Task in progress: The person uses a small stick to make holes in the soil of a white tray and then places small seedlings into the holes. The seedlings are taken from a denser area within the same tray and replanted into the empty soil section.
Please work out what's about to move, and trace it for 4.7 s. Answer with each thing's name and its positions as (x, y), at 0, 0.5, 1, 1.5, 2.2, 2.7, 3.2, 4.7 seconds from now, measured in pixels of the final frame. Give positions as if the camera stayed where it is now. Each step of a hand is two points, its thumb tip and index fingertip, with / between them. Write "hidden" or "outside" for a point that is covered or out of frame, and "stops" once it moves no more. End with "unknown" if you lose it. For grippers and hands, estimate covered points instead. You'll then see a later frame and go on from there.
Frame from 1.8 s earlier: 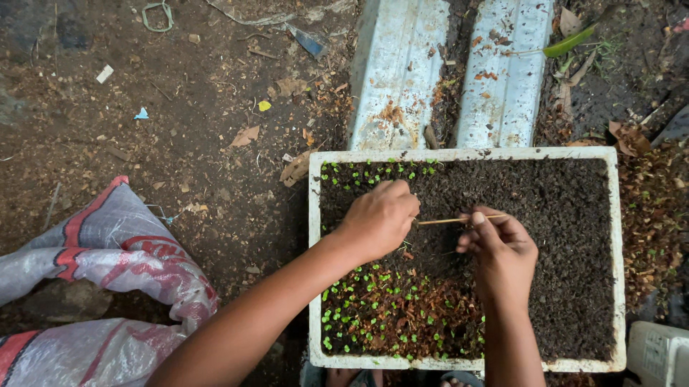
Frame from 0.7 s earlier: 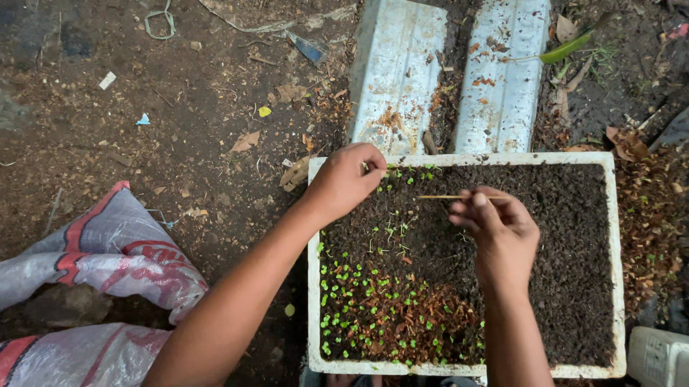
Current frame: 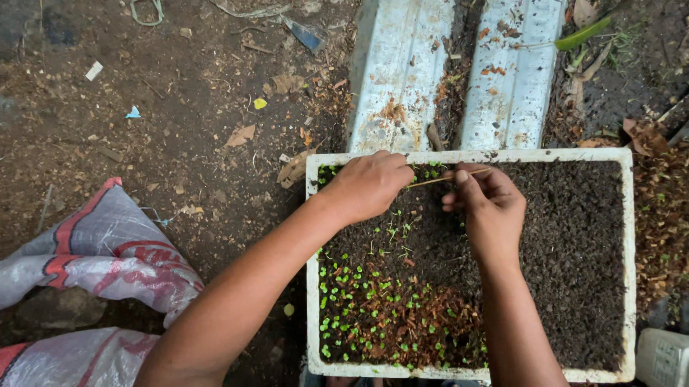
thin wooden stick: (446, 178) (454, 189) (457, 189) (441, 186) (446, 185) (459, 178) (459, 178) (450, 223)
left hand: (400, 179)/(402, 187) (389, 170)/(393, 182) (391, 177)/(395, 186) (389, 177)/(393, 182) (386, 160)/(395, 166) (414, 173)/(415, 186) (417, 173)/(418, 182) (388, 211)/(390, 219)
right hand: (463, 173)/(460, 169) (470, 185)/(470, 181) (474, 187)/(473, 183) (455, 184)/(452, 180) (454, 182)/(455, 178) (472, 171)/(469, 170) (471, 170)/(469, 171) (467, 226)/(467, 221)

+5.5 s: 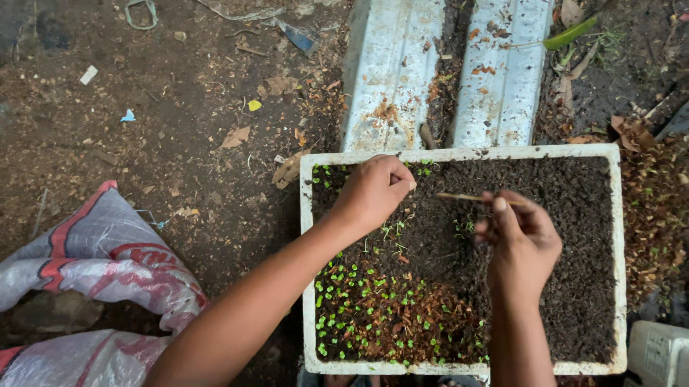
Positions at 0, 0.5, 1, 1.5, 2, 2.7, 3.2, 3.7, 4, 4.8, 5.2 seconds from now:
thin wooden stick: (479, 199) (460, 181) (463, 178) (467, 178) (678, 215) (646, 218) (637, 231) (588, 256) (574, 253) (570, 153) (490, 155)
small green seedling: hidden hidden hidden hidden hidden hidden hidden (536, 253) (520, 246) (434, 184) (437, 182)
left hand: (409, 183)/(407, 186) (418, 174)/(413, 179) (419, 175)/(414, 184) (374, 163)/(376, 168) (383, 197)/(377, 216) (490, 220)/(493, 220) (508, 225)/(502, 232) (534, 255)/(537, 255) (511, 243)/(516, 242) (427, 176)/(429, 180) (437, 171)/(434, 177)
right hand: (500, 202)/(499, 195) (473, 179)/(474, 173) (478, 174)/(478, 171) (471, 178)/(477, 176) (687, 215)/(668, 206) (678, 221)/(673, 215) (666, 221)/(653, 214) (545, 264)/(540, 250) (532, 261)/(532, 247) (569, 146)/(543, 164) (495, 153)/(485, 149)

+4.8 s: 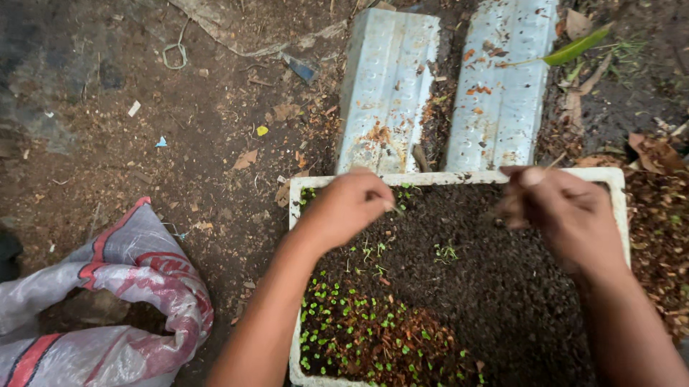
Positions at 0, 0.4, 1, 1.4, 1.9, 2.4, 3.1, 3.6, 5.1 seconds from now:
thin wooden stick: (530, 183) (458, 182) (454, 183) (446, 189) (492, 199) (522, 231) (496, 271) (528, 262) (400, 201)
small green seedling: (398, 210) (405, 207) (414, 205) (419, 203) (419, 203) (419, 203) (419, 203) (419, 203) hidden
small green seedling: hidden hidden hidden hidden hidden hidden (453, 271) (479, 268) hidden
left hand: (388, 203)/(393, 206) (411, 196)/(408, 201) (414, 193)/(411, 197) (400, 191)/(406, 195) (420, 260)/(420, 253) (447, 260)/(440, 254) (449, 280)/(449, 279) (469, 304)/(448, 252) (346, 283)/(333, 298)
right hand: (525, 176)/(505, 193) (461, 180)/(455, 175) (456, 180)/(451, 177) (447, 189)/(444, 183) (501, 201)/(498, 191) (532, 231)/(527, 222) (461, 290)/(455, 280) (493, 281)/(489, 281) (403, 181)/(385, 189)

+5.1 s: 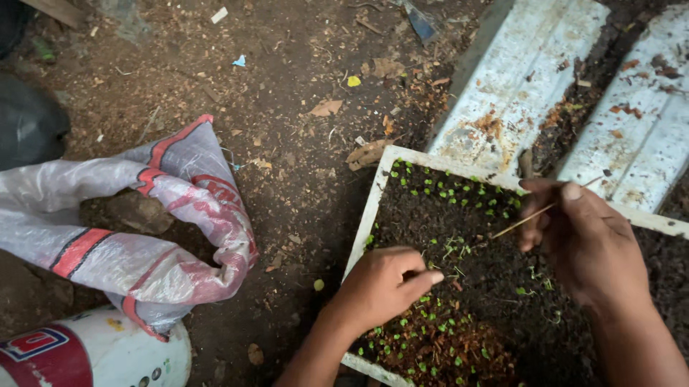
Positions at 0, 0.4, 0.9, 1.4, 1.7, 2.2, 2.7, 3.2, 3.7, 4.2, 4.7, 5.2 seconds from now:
thin wooden stick: (546, 209) (482, 244) (461, 250) (488, 213) (451, 172) (419, 168) (416, 170) (423, 169) (520, 227) (503, 231) (496, 211) (450, 174)
small green seedling: hidden hidden hidden hidden hidden hidden hidden hidden hidden hidden (396, 205) (386, 192)
left hand: (438, 276)/(415, 286) (418, 272)/(417, 257) (421, 266)/(416, 260) (383, 233)/(386, 231) (377, 200)/(385, 200) (382, 187)/(383, 185) (382, 186)/(386, 184) (364, 200)/(366, 198) (424, 248)/(428, 241) (423, 247)/(428, 245) (389, 203)/(392, 200) (380, 197)/(381, 194)
right hand: (565, 187)/(524, 189) (485, 253)/(474, 240) (465, 259)/(455, 246) (491, 220)/(482, 206) (460, 168)/(454, 168) (420, 171)/(418, 166) (418, 170)/(417, 167) (419, 174)/(416, 163) (529, 232)/(522, 225) (512, 237)/(507, 228) (504, 214)/(500, 208) (454, 175)/(449, 173)

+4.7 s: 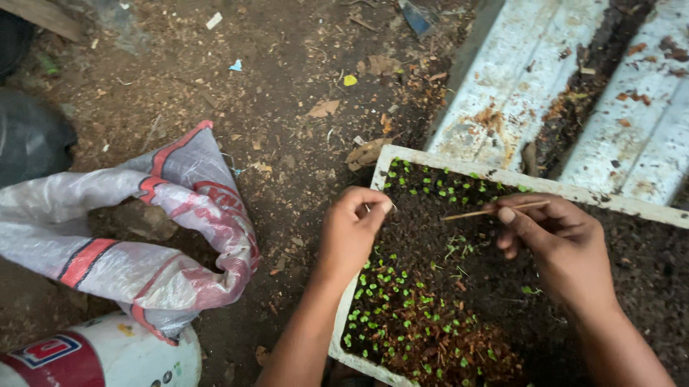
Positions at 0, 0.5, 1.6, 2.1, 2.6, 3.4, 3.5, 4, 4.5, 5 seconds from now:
thin wooden stick: (495, 211) (447, 174) (416, 177) (409, 179) (522, 230) (498, 248) (504, 249) (520, 280) (501, 217) (482, 158)
small green seedling: (394, 207) (384, 195) (386, 195) hidden hidden hidden hidden hidden hidden hidden
small green seedling: hidden hidden hidden hidden hidden hidden hidden (480, 278) (447, 245) (397, 196)
left hand: (387, 206)/(389, 203) (378, 199)/(379, 196) (380, 198)/(379, 193) (357, 221)/(363, 212) (434, 261)/(435, 252) (445, 266)/(444, 254) (449, 267)/(443, 259) (472, 282)/(475, 276) (432, 263)/(435, 256) (393, 197)/(393, 196)
right hand: (503, 214)/(498, 207) (450, 175)/(446, 173) (422, 175)/(420, 176) (410, 186)/(408, 178) (532, 235)/(529, 227) (509, 254)/(503, 245) (517, 251)/(511, 243) (483, 293)/(472, 270) (501, 258)/(495, 246) (490, 148)/(467, 148)

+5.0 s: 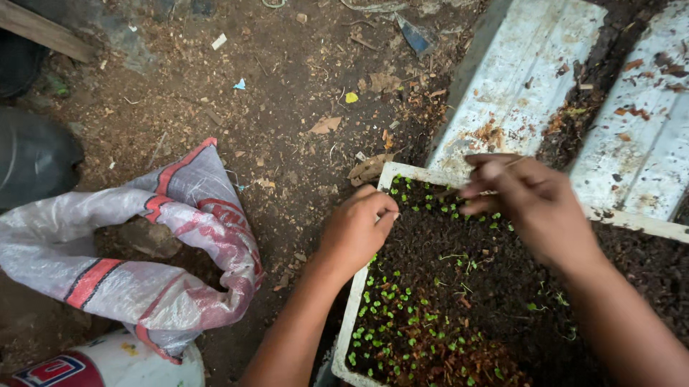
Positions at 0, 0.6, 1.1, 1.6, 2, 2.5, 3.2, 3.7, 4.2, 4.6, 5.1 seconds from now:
thin wooden stick: (482, 178) (438, 190) (433, 191) (429, 195) (497, 205) (500, 249) (458, 206) (442, 202) (437, 203) (436, 203) (429, 207)
left hand: (395, 216)/(395, 214) (397, 214)/(400, 208) (394, 214)/(398, 208) (366, 236)/(372, 229) (424, 271)/(420, 258) (436, 267)/(435, 261) (396, 220)/(398, 225) (396, 215)/(400, 214) (398, 214)/(402, 212) (396, 214)/(400, 212) (389, 236)/(393, 228)
right hand: (490, 170)/(468, 168) (445, 185)/(439, 179) (437, 187)/(432, 182) (431, 198)/(425, 190) (510, 210)/(503, 201) (508, 250)/(499, 246) (466, 209)/(458, 200) (449, 201)/(446, 200) (442, 200)/(441, 200) (441, 203)/(439, 202) (431, 213)/(429, 201)

